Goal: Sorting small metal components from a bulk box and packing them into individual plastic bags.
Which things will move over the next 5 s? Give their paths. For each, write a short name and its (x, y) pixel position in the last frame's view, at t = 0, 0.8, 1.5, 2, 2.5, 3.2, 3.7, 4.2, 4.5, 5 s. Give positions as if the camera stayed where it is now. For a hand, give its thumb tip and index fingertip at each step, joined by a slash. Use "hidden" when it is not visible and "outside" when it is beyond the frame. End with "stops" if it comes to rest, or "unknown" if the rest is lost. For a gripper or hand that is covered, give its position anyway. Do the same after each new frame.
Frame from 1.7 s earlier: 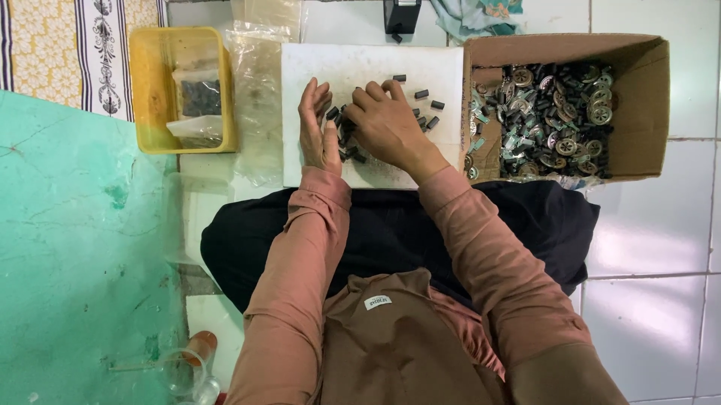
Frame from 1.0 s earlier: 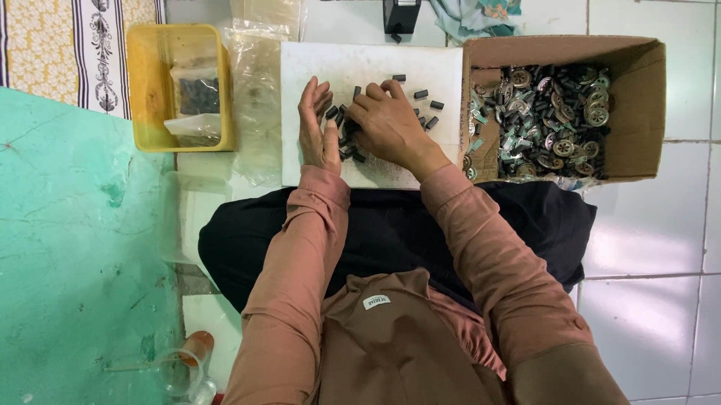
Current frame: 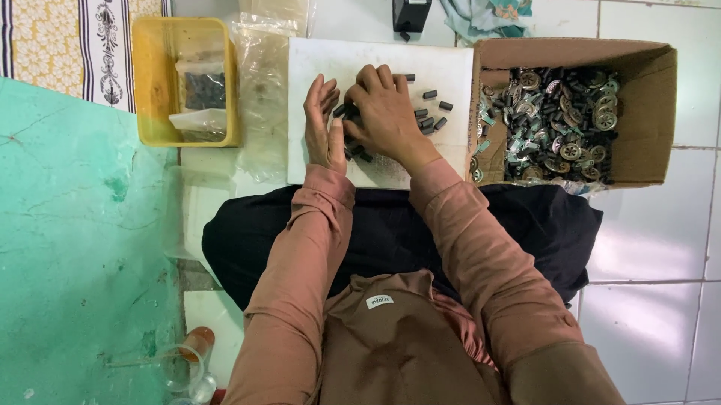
pile of small black cylinders: (366, 126) (413, 118) (417, 119) (420, 117) (421, 117) (418, 116) (395, 120) (390, 124) (400, 122) (399, 119)
left hand: (337, 119)/(321, 76) (319, 115)/(297, 79) (325, 115)/(299, 79) (324, 115)/(301, 78) (326, 114)/(302, 77) (333, 114)/(321, 75) (406, 148)/(385, 86) (402, 151)/(396, 92) (411, 130)/(402, 85) (372, 106)/(366, 67)
right hand: (346, 121)/(354, 100) (336, 127)/(339, 126) (343, 108)/(340, 105) (351, 143)/(344, 133) (355, 141)/(347, 136) (362, 147)/(353, 133) (417, 104)/(410, 76) (410, 113)/(406, 89) (428, 115)/(415, 88) (440, 103)/(427, 75)

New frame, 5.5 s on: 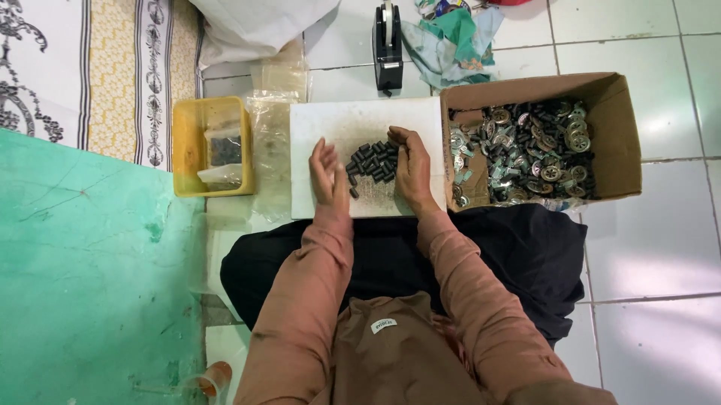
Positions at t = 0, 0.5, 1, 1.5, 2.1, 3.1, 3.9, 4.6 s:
small clear plastic bag: hidden hidden hidden hidden (275, 138) (313, 221) (350, 226) (345, 255)
pile of small black cylinders: (374, 162) (369, 161) (363, 166) (348, 158) stops
left hand: (340, 164)/(322, 139) (356, 192)/(348, 166) (368, 181)/(362, 162) (278, 168)/(274, 161) (285, 162)/(285, 156) (316, 197)/(307, 185) (364, 216)/(348, 200) (345, 239)/(350, 238)
right hand: (402, 144)/(390, 125) (393, 151)/(382, 135) (373, 166)/(370, 152) (285, 132)/(270, 117) (266, 133)/(261, 126) (320, 269)/(317, 255) (371, 220)/(370, 215) (359, 244)/(360, 238)

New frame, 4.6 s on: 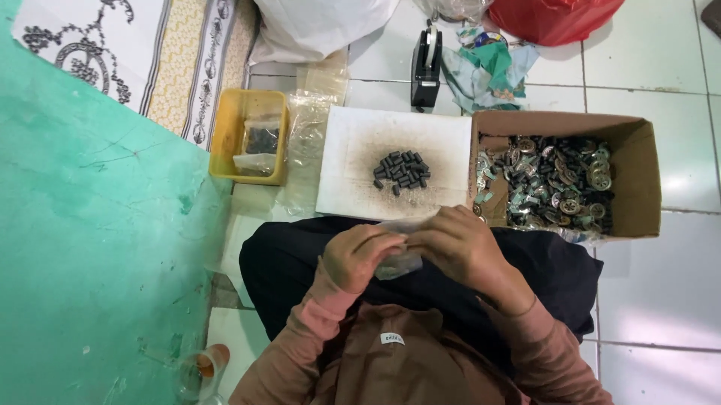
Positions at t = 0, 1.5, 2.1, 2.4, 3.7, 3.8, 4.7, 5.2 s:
small clear plastic bag: (398, 250) (399, 217) (402, 223) (403, 220) (392, 225) (393, 225) (399, 218) (403, 214)
pinch of small black cylinders: hidden hidden hidden hidden hidden hidden (422, 181) (440, 183)
left hand: (401, 235)/(408, 233) (383, 199)/(389, 205) (386, 201)/(393, 206) (391, 202)/(397, 206) (400, 199)/(396, 206) (402, 201)/(400, 207) (379, 207)/(382, 210) (385, 205)/(386, 210)
right hand: (410, 243)/(411, 239) (427, 191)/(431, 174) (436, 190)/(439, 176) (434, 195)/(436, 179) (414, 203)/(397, 187) (412, 201)/(396, 187) (423, 190)/(420, 176) (439, 189)/(433, 176)

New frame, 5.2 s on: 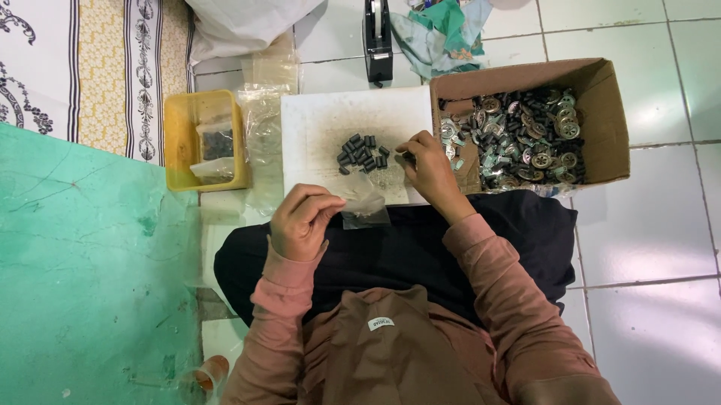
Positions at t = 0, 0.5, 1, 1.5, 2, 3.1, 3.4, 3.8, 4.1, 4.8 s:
small clear plastic bag: (363, 202) (341, 173) (330, 177) (336, 179) (337, 178) (327, 178) (328, 180) (332, 179) stops
pinch of small black cylinders: (407, 159) (398, 135) hidden hidden hidden hidden hidden hidden hidden hidden
pinch of small black cylinders: hidden hidden hidden (380, 159) (400, 160) hidden hidden hidden hidden hidden
left hand: (342, 196)/(344, 201) (327, 170)/(335, 180) (312, 172)/(325, 180) (316, 173)/(320, 179) (319, 174)/(325, 180) (309, 178)/(315, 183) (310, 179)/(314, 183) (313, 178)/(317, 182) (317, 178)/(321, 181) (319, 177)/(324, 182)
right hand: (407, 165)/(398, 152) (393, 146)/(393, 127) (355, 134)/(345, 127) (379, 171)/(382, 157) (398, 173)/(398, 157) (368, 140)/(361, 132) (368, 176)/(364, 159) (371, 176)/(372, 159) (369, 179)/(374, 163) (383, 172)/(376, 160)

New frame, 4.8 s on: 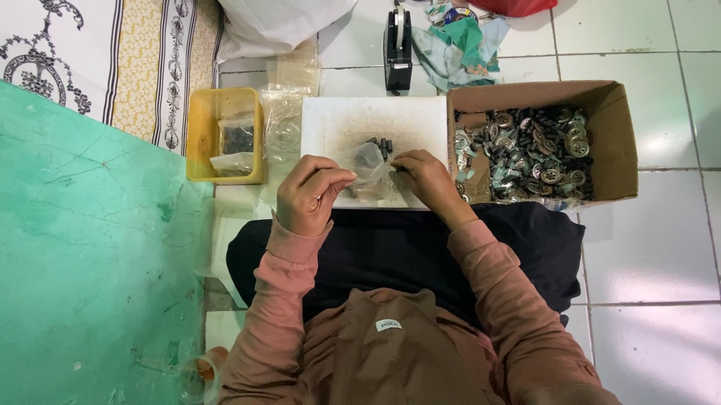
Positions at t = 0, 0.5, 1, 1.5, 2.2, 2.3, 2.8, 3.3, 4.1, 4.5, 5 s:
small clear plastic bag: (365, 171) (363, 173) (362, 186) (349, 181) (356, 176) (357, 176) (356, 184) (344, 177) (347, 179) (354, 182) (343, 180)
pinch of small black cylinders: hidden hidden hidden hidden (390, 147) (392, 145) (344, 161) hidden hidden hidden hidden
left hand: (349, 170)/(354, 175) (349, 171)/(355, 177) (353, 171)/(359, 180) (330, 176)/(336, 179) (337, 175)/(344, 180) (338, 175)/(344, 180) (345, 172)/(351, 179) (326, 177)/(331, 181) (327, 176)/(334, 181) (337, 174)/(344, 181) (324, 176)/(330, 179)
right hand: (401, 177)/(395, 165) (405, 167)/(399, 157) (359, 158)/(346, 152) (388, 145)/(380, 135) (395, 154)/(390, 142) (394, 153)/(393, 142) (355, 161)/(350, 144) (381, 154)/(364, 142) (384, 154)/(380, 145) (352, 161)/(339, 150) (396, 172)/(395, 156)

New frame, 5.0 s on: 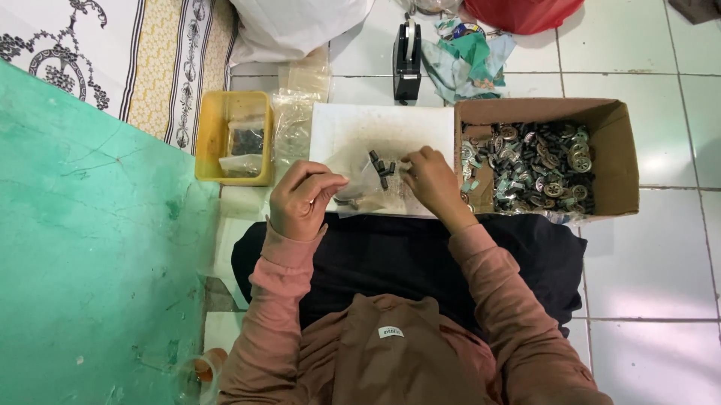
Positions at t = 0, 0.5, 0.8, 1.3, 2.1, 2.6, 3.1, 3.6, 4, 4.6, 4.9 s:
small clear plastic bag: (360, 180) (361, 181) (362, 181) (361, 179) (346, 183) (346, 185) (351, 179) (356, 180) (343, 183) (311, 186) (321, 185)
pile of small black cylinders: (381, 169) (381, 169) (381, 169) (381, 169) (381, 169) (381, 169) (381, 169) (381, 169) (381, 169) (365, 181) (358, 148)
pinch of small black cylinders: hidden hidden hidden hidden hidden (401, 168) (411, 167) (402, 141) hidden hidden hidden
left hand: (342, 175)/(348, 179) (344, 176)/(350, 180) (348, 175)/(353, 181) (344, 176)/(354, 182) (332, 180)/(336, 184) (331, 181)/(334, 185) (338, 174)/(344, 179) (344, 176)/(351, 182) (326, 181)/(331, 185) (294, 186)/(301, 189) (308, 181)/(315, 186)
right hand: (406, 176)/(406, 161) (402, 176)/(397, 162) (402, 157)/(405, 143) (383, 140)/(382, 125) (392, 171)/(385, 162) (411, 172)/(402, 164) (413, 178)/(413, 161) (394, 148)/(402, 133) (370, 141)/(367, 130) (376, 168)/(371, 169) (365, 149)/(358, 142)

